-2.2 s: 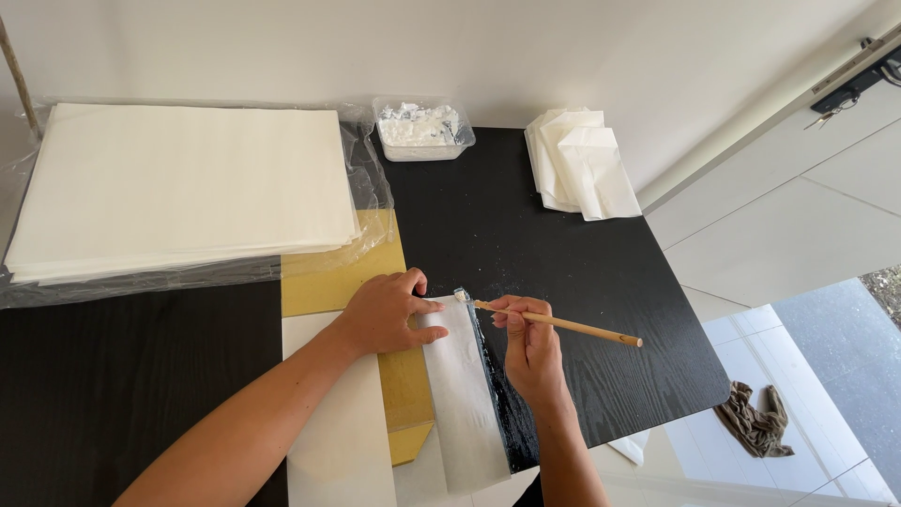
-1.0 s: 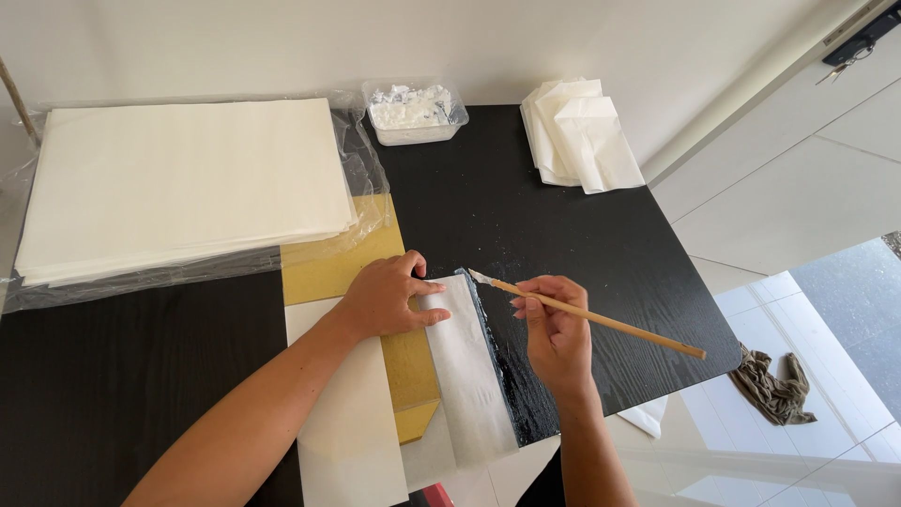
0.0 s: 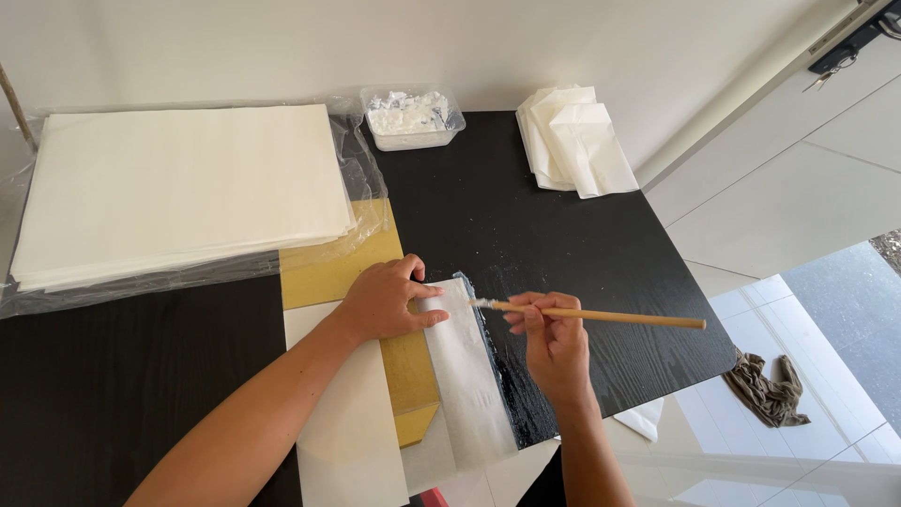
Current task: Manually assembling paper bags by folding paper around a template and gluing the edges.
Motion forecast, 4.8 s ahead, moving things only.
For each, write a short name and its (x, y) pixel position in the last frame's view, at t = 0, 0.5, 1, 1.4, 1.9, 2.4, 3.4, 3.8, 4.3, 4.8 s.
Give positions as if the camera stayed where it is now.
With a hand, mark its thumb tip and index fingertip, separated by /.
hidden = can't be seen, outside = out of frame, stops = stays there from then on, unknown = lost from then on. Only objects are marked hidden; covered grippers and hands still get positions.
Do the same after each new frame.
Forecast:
wooden-handled glue brush: (588, 314) (565, 300) (574, 289) (566, 293) (597, 310) (552, 292) (601, 384) (623, 423) (688, 478) (608, 418)
right hand: (531, 305)/(536, 307) (517, 298)/(521, 298) (517, 283)/(520, 280) (520, 299)/(523, 296) (537, 305)/(537, 305) (503, 292)/(506, 291) (549, 400)/(547, 400) (565, 436)/(562, 440) (600, 438)/(617, 458) (536, 387)/(533, 374)

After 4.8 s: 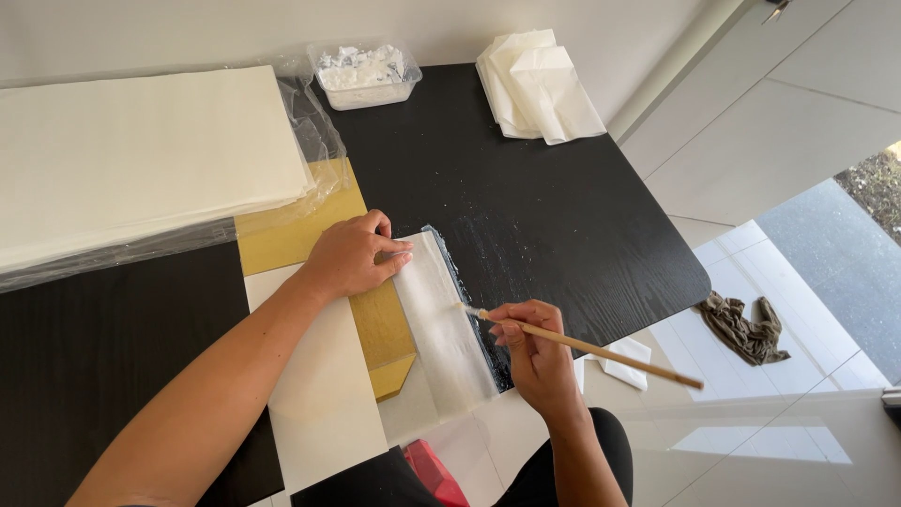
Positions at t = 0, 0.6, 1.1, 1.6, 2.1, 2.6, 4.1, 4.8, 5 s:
wooden-handled glue brush: (581, 345) (625, 374) (615, 366) (529, 46) (427, 32) (463, 25) (437, 27) (510, 84) (557, 166)
right hand: (508, 323)/(504, 312) (546, 379)/(542, 377) (551, 391)/(548, 391) (465, 69)/(473, 72) (400, 41)/(400, 44) (423, 29)/(423, 29) (394, 26)/(402, 30) (472, 80)/(480, 75) (522, 179)/(533, 155)

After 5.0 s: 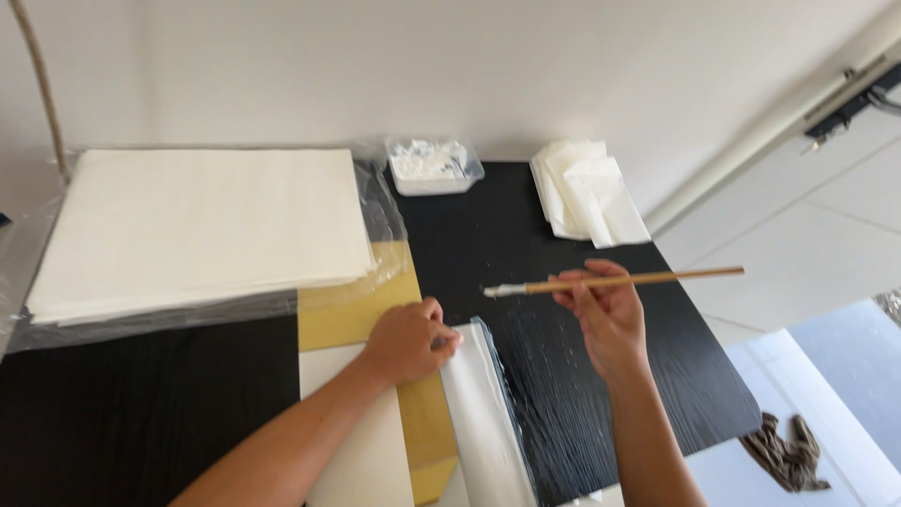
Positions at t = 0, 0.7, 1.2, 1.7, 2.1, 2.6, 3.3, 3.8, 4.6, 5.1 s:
wooden-handled glue brush: (614, 280) (664, 457) (644, 462) (676, 475) (651, 451) (680, 476) (699, 491) (680, 480) (681, 472) (660, 332)
right hand: (578, 287)/(590, 265) (590, 444)/(595, 435) (575, 441)/(577, 434) (596, 461)/(596, 452) (583, 448)/(584, 439) (599, 463)/(602, 462) (614, 483)/(620, 477) (612, 502)/(612, 496) (621, 502)/(622, 493) (609, 338)/(621, 331)

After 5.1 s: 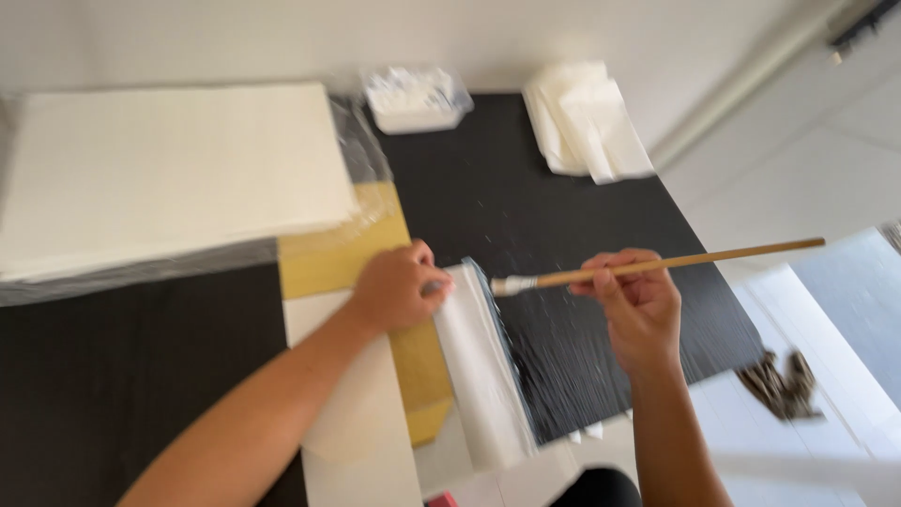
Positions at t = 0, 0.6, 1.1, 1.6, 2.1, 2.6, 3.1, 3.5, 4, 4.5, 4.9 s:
wooden-handled glue brush: (657, 263) (523, 105) (549, 112) (548, 97) (497, 69) (503, 69) (610, 179) (631, 314) (648, 329) (575, 292) (592, 313)
right hand: (603, 273)/(615, 265) (485, 107)/(488, 104) (504, 116)/(508, 115) (505, 107)/(510, 103) (467, 81)/(466, 78) (467, 77)/(472, 77) (561, 185)/(579, 179) (566, 318)/(581, 317) (566, 331)/(568, 322) (513, 279)/(520, 278) (523, 307)/(528, 307)

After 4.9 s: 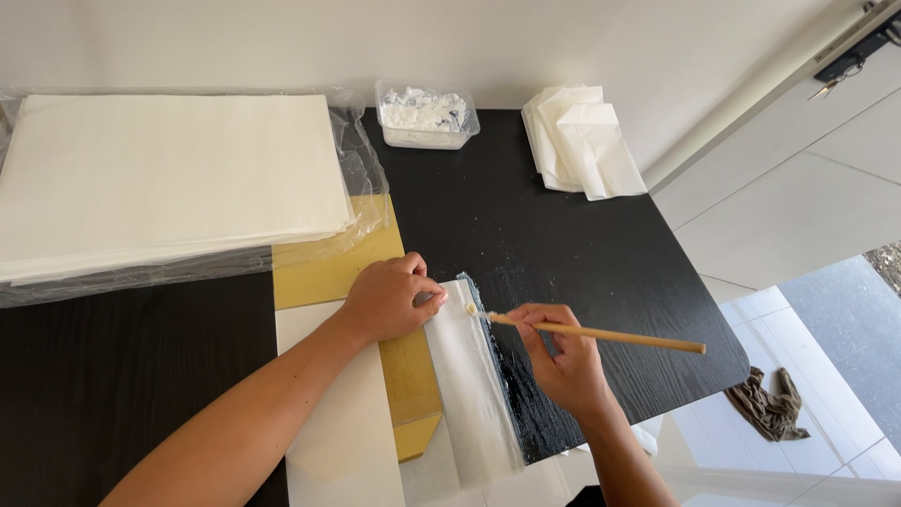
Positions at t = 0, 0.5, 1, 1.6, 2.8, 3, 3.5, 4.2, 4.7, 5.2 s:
wooden-handled glue brush: (586, 331) (619, 373) (616, 373) (650, 389) (627, 431) (618, 433) (595, 331) (564, 273) (561, 281) (572, 312)
right hand: (518, 323)/(523, 323) (555, 394)/(559, 393) (545, 374)/(551, 369) (566, 388)/(571, 386) (570, 456)/(578, 463) (574, 472)/(570, 476) (541, 361)/(542, 361) (509, 291)/(517, 288) (504, 272)/(510, 272) (517, 315)/(521, 314)

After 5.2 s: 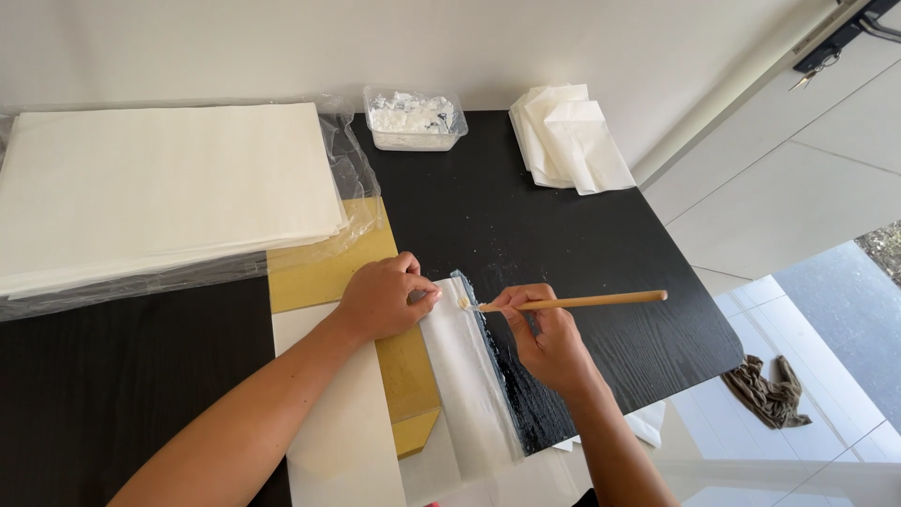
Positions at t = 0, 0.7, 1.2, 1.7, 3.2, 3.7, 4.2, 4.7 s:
wooden-handled glue brush: (563, 303) (614, 389) (622, 377) (563, 292) (605, 385) (638, 339) (598, 145) (507, 118)
left hand: (436, 297)/(432, 290) (436, 293)/(434, 295) (439, 300)/(439, 273) (437, 302)/(437, 277) (439, 294)/(437, 272) (445, 298)/(444, 271) (441, 298)/(442, 263) (441, 294)/(447, 270)
right hand: (510, 309)/(514, 307) (559, 423)/(558, 419) (567, 417)/(565, 419) (512, 318)/(516, 312) (554, 422)/(553, 426) (581, 385)/(577, 382) (546, 159)/(564, 152) (504, 101)/(489, 106)

